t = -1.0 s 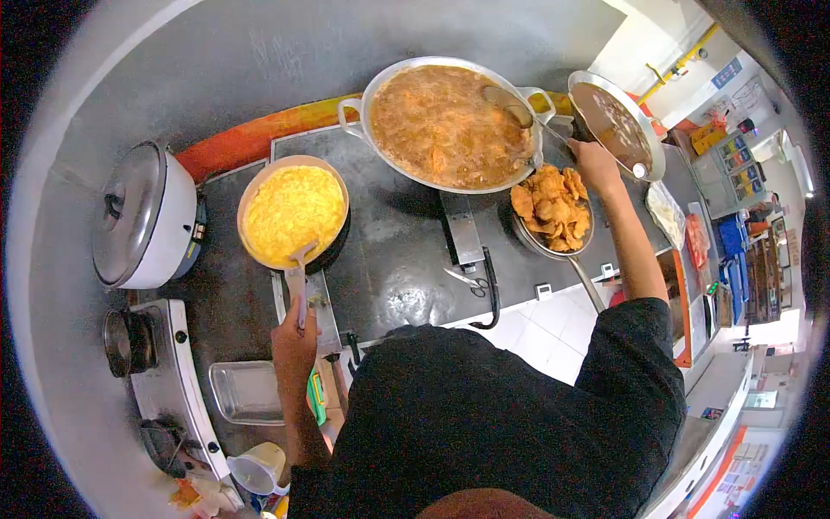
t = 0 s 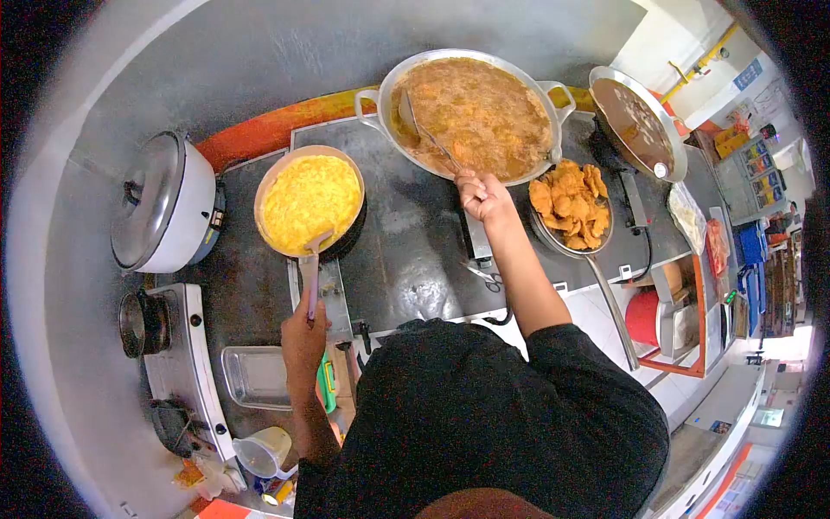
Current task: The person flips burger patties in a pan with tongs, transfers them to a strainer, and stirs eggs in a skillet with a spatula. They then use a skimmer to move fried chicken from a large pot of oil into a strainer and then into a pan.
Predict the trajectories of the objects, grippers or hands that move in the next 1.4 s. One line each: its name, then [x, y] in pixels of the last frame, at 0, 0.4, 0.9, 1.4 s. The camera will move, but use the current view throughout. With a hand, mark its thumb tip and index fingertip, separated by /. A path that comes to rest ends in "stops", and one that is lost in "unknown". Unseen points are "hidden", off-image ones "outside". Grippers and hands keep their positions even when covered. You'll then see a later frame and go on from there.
long-handled metal skimmer: [425, 136] [425, 131] [434, 140] [477, 142]
right hand: [465, 169]/[467, 169] [438, 152]/[438, 150] [432, 144]/[431, 141] [473, 145]/[472, 150]

